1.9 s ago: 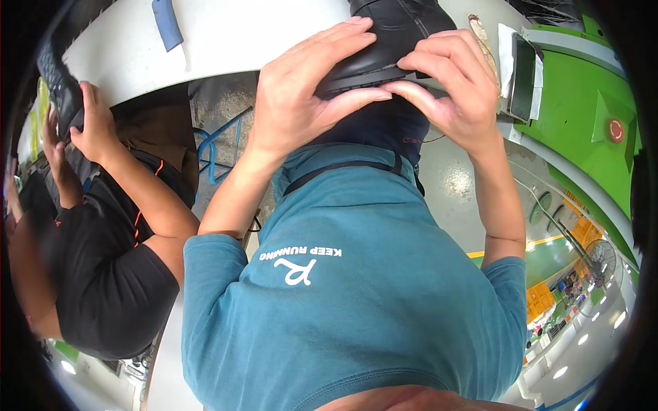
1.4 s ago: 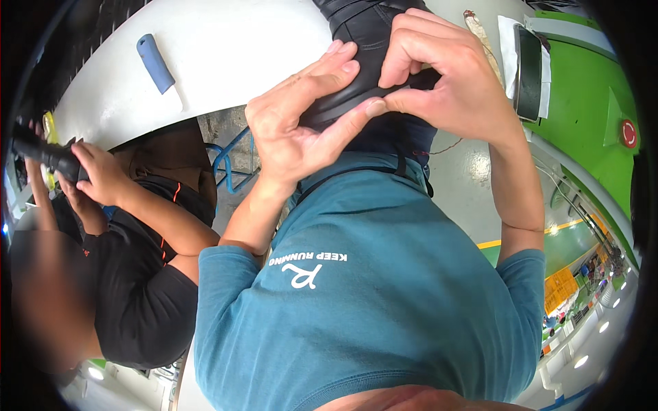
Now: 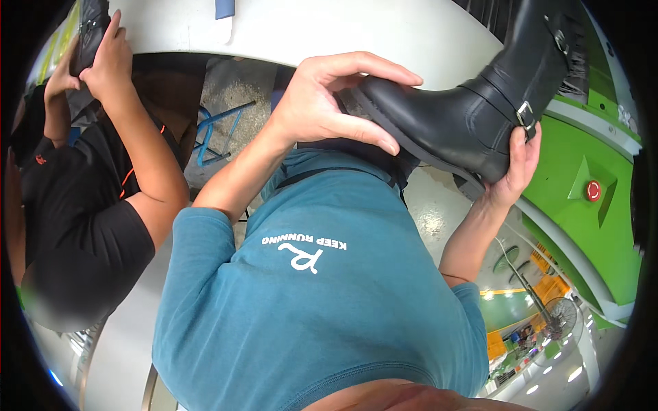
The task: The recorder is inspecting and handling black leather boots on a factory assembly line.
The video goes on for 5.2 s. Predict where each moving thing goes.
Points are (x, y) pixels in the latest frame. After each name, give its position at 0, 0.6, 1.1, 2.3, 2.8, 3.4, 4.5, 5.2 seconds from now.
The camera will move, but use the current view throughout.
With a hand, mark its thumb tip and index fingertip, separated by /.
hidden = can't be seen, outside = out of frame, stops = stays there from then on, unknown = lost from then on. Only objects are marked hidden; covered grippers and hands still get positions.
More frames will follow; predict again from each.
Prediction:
black leather buckled boot: (483, 108) (516, 68) (456, 19) (462, 8) (452, 19) (406, 27) (374, 57) (400, 70)
left hand: (387, 154)/(408, 82) (466, 150)/(531, 99) (440, 55)/outside (462, 47)/outside (455, 68)/outside (369, 59)/(425, 30) (385, 111)/(376, 47) (413, 113)/(414, 43)
right hand: (517, 129)/(523, 101) (504, 106)/(541, 51) (555, 86)/(523, 38) (538, 43)/(526, 21) (527, 50)/(524, 37) (411, 118)/(476, 70) (407, 100)/(421, 95) (432, 105)/(443, 88)

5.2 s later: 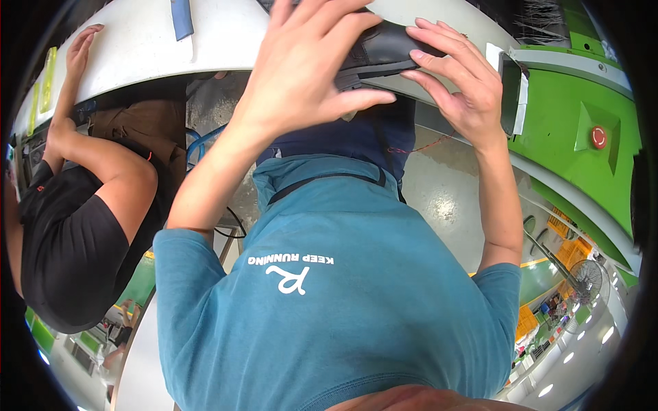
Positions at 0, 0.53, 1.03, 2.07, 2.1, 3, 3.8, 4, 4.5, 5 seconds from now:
black leather buckled boot: (365, 46) (383, 24) (470, 34) (406, 29) (406, 28) (452, 70) hidden hidden hidden hidden
left hand: (388, 87)/(373, 15) (391, 82)/(399, 26) (374, 83)/outside (364, 77)/(359, 40) (363, 77)/(359, 41) (344, 134)/(330, 67) (336, 55)/(330, 40) (336, 53)/(330, 47) (353, 56)/(349, 52) (339, 67)/(335, 62)
right hand: (409, 76)/(414, 55) (414, 74)/(422, 40) (411, 82)/outside (387, 91)/(403, 67) (388, 92)/(404, 64) (419, 63)/(429, 39) unknown

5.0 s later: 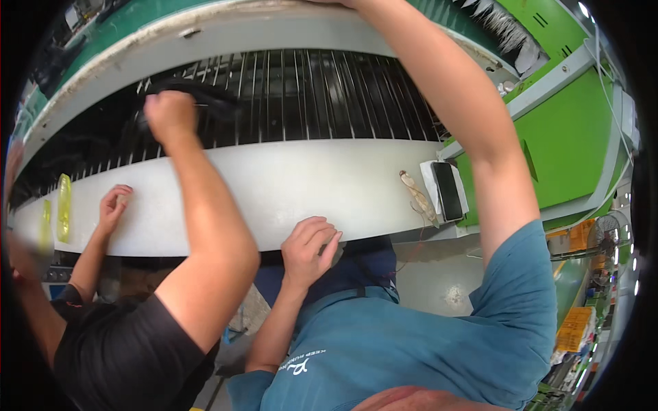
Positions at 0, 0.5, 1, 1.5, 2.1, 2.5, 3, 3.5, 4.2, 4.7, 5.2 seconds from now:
black rubber boot sole: hidden hidden hidden hidden hidden hidden outside (115, 243) stops
left hand: (336, 236)/(333, 234) (284, 277)/(266, 270) (273, 278)/(257, 278) (290, 277)/(286, 275) (360, 190)/(360, 187) (351, 183)/(350, 181) (345, 180)/(342, 178) (350, 176)/(348, 176) stops
right hand: outside (477, 17)/(486, 13) (511, 45)/(517, 53) (505, 46)/(515, 54) (440, 8)/(460, 14) (451, 5)/(463, 9) outside outside outside outside outside

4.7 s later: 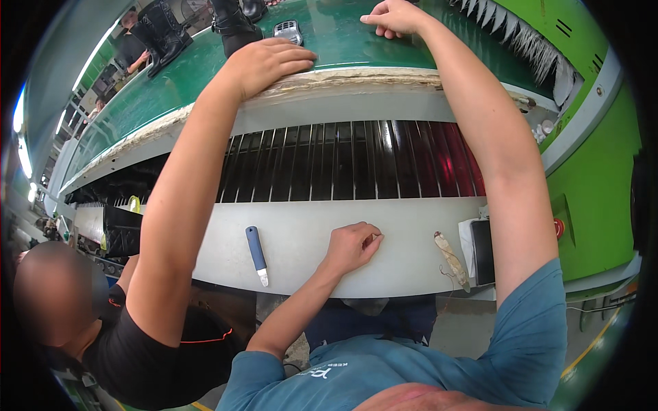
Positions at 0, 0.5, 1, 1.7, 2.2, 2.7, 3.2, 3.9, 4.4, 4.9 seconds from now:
black leather buckled boot: hidden hidden hidden hidden (303, 146) (311, 151) (351, 176) (275, 371) (350, 345) (418, 315)
black rubber boot sole: hidden hidden (360, 13) hidden hidden hidden (348, 41) (380, 128) (358, 191) (340, 240)
left hand: (379, 237)/(377, 236) (381, 236)/(379, 234) (380, 236)/(378, 234) (383, 235)/(379, 234) (386, 234)/(382, 227) (350, 177)/(347, 148) (372, 209)/(369, 178) outside outside/(234, 394) (362, 255)/(360, 198)
right hand: (363, 20)/(373, 29) (369, 16)/(378, 22) (375, 9)/(383, 14) (339, 18)/(344, 9) (367, 39)/(362, 33) (350, 60)/(353, 33) (351, 61)/(357, 37) (395, 196)/(402, 170) (405, 238)/(353, 254) (422, 265)/(369, 273)

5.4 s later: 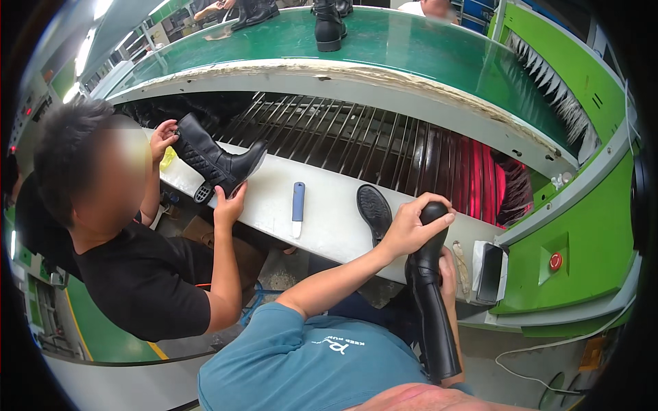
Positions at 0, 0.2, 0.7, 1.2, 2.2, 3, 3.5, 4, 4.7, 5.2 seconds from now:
black leather buckled boot: (426, 277) (427, 284) (431, 282) (428, 278) (425, 276) (416, 275) (436, 278) (441, 280) (410, 300) (409, 302)
black rubber boot sole: (376, 218) (376, 218) (376, 218) (376, 218) (376, 218) (376, 218) (376, 218) (388, 219) (401, 211) (402, 210)
left hand: (451, 220)/(450, 207) (457, 229)/(458, 214) (460, 226)/(460, 207) (450, 230)/(452, 214) (444, 211)/(442, 200) (433, 202)/(434, 194) (369, 183)/(352, 164) (382, 178)/(384, 170) (416, 238)/(414, 199) (417, 234)/(415, 199)
right hand: (441, 260)/(435, 241) (439, 256)/(432, 236) (442, 253)/(435, 230) (431, 259)/(428, 240) (435, 249)/(419, 240) (427, 245)/(412, 232) (446, 235)/(409, 242) (453, 239)/(420, 239) (427, 267)/(403, 250) (423, 265)/(401, 248)

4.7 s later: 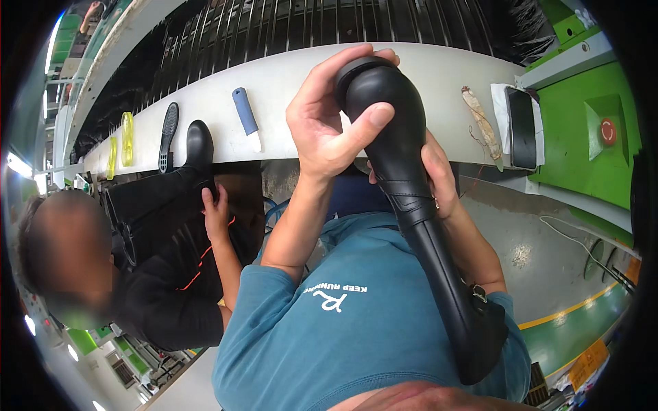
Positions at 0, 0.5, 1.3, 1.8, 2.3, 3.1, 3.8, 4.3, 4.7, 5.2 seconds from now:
black leather buckled boot: (413, 206) (412, 209) (412, 207) (411, 218) (414, 229) (419, 235) (432, 229) (434, 225) (449, 203) (393, 109)
black rubber boot sole: (355, 70) (355, 68) (355, 69) (366, 77) (375, 87) (371, 124) (391, 141) (382, 136) (382, 131) (401, 186)
left hand: (388, 107)/(365, 45) (389, 99)/(363, 44) (389, 99)/(367, 51) (391, 109)/(369, 62) (391, 126)/(373, 76) (361, 157)/(344, 107) (364, 199)/(358, 138) (355, 188)/(351, 141) (359, 180)/(352, 132) (364, 218)/(349, 144)
right hand: (430, 142)/(390, 120) (423, 138)/(385, 118) (422, 134)/(381, 130) (422, 142)/(381, 132) (423, 159)/(385, 120) (433, 174)/(421, 155) (441, 171)/(445, 148) (433, 170)/(427, 136) (442, 156)/(432, 122) (441, 101)/(430, 128)

